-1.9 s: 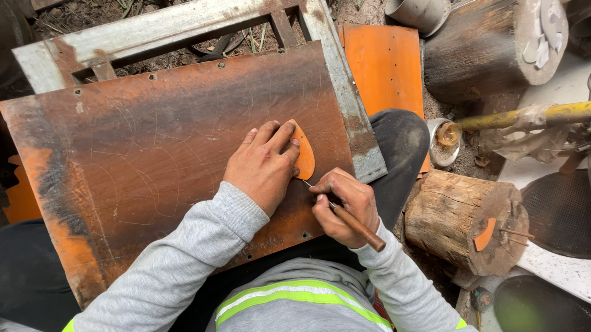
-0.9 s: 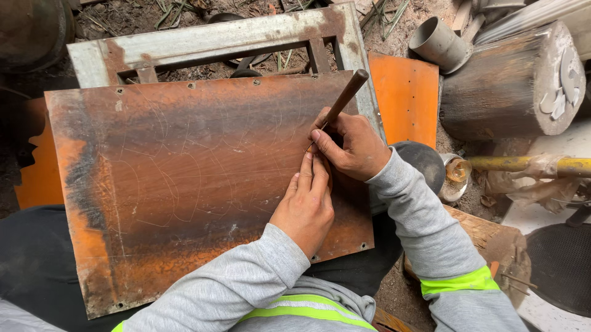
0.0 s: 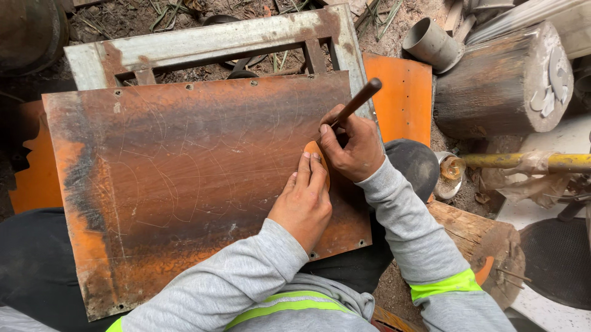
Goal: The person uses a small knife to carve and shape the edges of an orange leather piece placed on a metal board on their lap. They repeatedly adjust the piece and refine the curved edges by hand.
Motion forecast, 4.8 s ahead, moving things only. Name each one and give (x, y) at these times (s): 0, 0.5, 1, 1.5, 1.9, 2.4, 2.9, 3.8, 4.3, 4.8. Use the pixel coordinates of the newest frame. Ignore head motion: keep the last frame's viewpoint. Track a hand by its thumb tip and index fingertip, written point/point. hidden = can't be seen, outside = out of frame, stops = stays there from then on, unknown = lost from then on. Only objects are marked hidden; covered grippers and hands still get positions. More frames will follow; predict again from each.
small curved orange template piece: (317, 159) (320, 169) (320, 169) (319, 169) (315, 161) (313, 162) (318, 171) (316, 172) (316, 171) (324, 164)
wooden-handled scribing knife: (350, 109) (374, 147) (372, 150) (367, 150) (339, 142) (332, 139) (350, 143) (340, 137) (345, 181) (343, 175)
left hand: (315, 196)/(315, 167) (315, 195)/(310, 142) (315, 194)/(306, 142) (315, 194)/(304, 140) (314, 194)/(303, 142) (313, 194)/(303, 143) (315, 195)/(303, 144) (315, 195)/(303, 144) (315, 195)/(302, 145) (283, 167)/(262, 124)
right hand: (327, 127)/(327, 127) (339, 160)/(338, 159) (337, 162)/(336, 161) (331, 167)/(330, 166) (314, 172)/(313, 167) (314, 165)/(315, 156) (323, 152)/(323, 148) (319, 158)/(320, 156) (316, 166)/(315, 163) (329, 160)/(344, 149)

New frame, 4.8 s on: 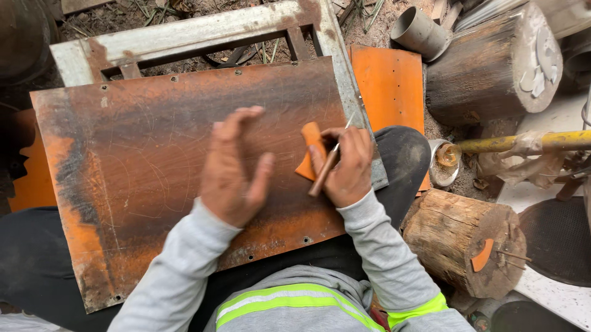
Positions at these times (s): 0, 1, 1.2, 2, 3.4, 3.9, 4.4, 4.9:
small curved orange template piece: (311, 151) (367, 121) (370, 128) (326, 149) (318, 142) stops
wooden-handled scribing knife: (330, 161) (378, 136) (392, 141) (343, 181) (338, 175) stops
large rusty orange-brown sheet: (199, 177) (201, 163) (190, 168) (196, 164) (191, 158) stops
left hand: (269, 152)/(245, 108) (63, 176)/(40, 168) (53, 177)/(39, 170) (289, 133)/(299, 120) (284, 133)/(295, 123) (282, 137)/(296, 126) (278, 134)/(295, 122) (281, 139)/(296, 129)
right hand: (315, 147)/(330, 136) (361, 120)/(375, 109) (372, 121)/(379, 112) (325, 177)/(331, 144) (317, 172)/(323, 143) stops

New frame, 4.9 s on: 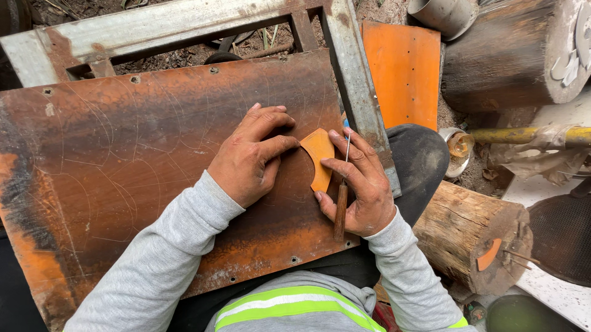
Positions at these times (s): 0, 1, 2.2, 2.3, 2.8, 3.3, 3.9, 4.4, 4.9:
wooden-handled scribing knife: (343, 195) (342, 196) (341, 197) (342, 196) (392, 139) (380, 123) (375, 166) (360, 237) (356, 253)
left hand: (278, 153)/(295, 142) (302, 186)/(313, 157) (315, 188)/(316, 157) (315, 188)/(317, 156) (316, 187)/(312, 150) (315, 186)/(311, 150) (317, 189)/(313, 153) stops

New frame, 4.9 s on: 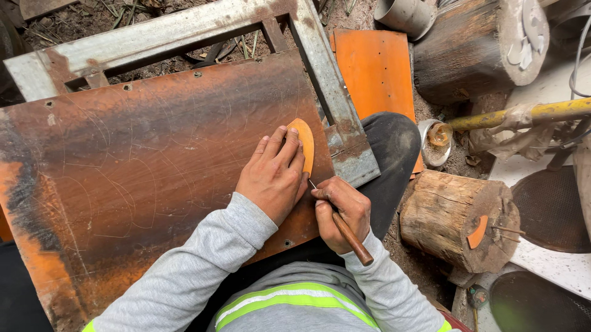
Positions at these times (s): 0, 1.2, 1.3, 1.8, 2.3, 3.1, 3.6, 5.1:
small curved orange template piece: (304, 146) (304, 145) (306, 145) (298, 139) (290, 138) (299, 137) (297, 143) (298, 154)
wooden-handled scribing knife: (344, 228) (344, 216) (354, 214) (369, 129) (311, 85) (327, 77) (345, 78) (306, 118)
left hand: (305, 175)/(298, 142) (293, 169)/(291, 156) (294, 167)/(291, 154) (306, 174)/(299, 147) (307, 176)/(297, 151) (307, 176)/(299, 149) (305, 177)/(295, 149) (305, 184)/(281, 128)
right hand: (325, 198)/(319, 195) (319, 190)/(316, 189) (326, 190)/(322, 188) (334, 126)/(329, 126) (283, 112)/(287, 120) (299, 103)/(303, 108) (310, 101)/(311, 107) (295, 141)/(296, 133)

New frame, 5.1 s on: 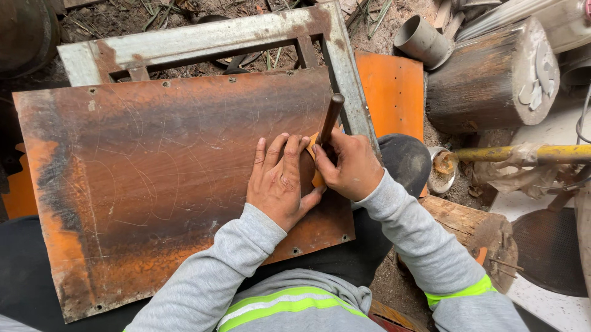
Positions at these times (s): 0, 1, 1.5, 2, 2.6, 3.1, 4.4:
small curved orange template piece: (316, 161) (357, 203) (361, 204) (383, 180) (348, 189) (343, 183) (122, 292)
wooden-handled scribing knife: (328, 127) (375, 208) (381, 214) (405, 206) (386, 204) (375, 197) outside
large rusty orange-brown sheet: (190, 187) (190, 187) (190, 187) (228, 173) (224, 184) (186, 201) (204, 180)
left hand: (319, 191)/(303, 134) (357, 236)/(356, 197) (241, 289)/(248, 287) (247, 252)/(274, 258) (168, 309)/(89, 267) (155, 304)/(81, 271) (57, 246)/(49, 228)
right hand: (315, 148)/(316, 140) (354, 192)/(370, 168) (362, 196)/(369, 172) (388, 182)/(390, 172) (367, 176)/(363, 169) (361, 169)/(360, 162) (156, 303)/(118, 310)

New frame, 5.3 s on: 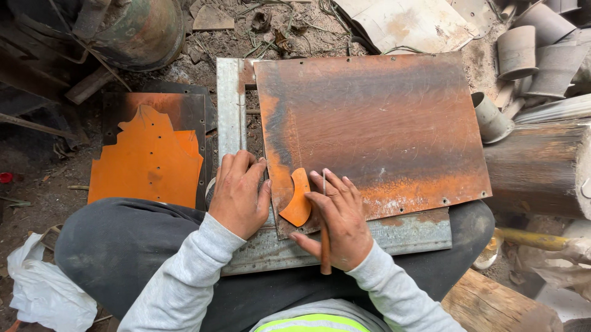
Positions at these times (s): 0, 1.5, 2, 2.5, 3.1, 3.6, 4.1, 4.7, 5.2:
left hand: (265, 185)/(264, 162) (274, 192)/(272, 187) (274, 192)/(272, 187) (276, 188)/(272, 185) (276, 188)/(273, 184) (276, 188)/(272, 184) (278, 188)/(273, 186) (278, 187)/(274, 185) (268, 189)/(269, 178)
right hand: (294, 234)/(309, 192) (296, 229)/(295, 200) stops

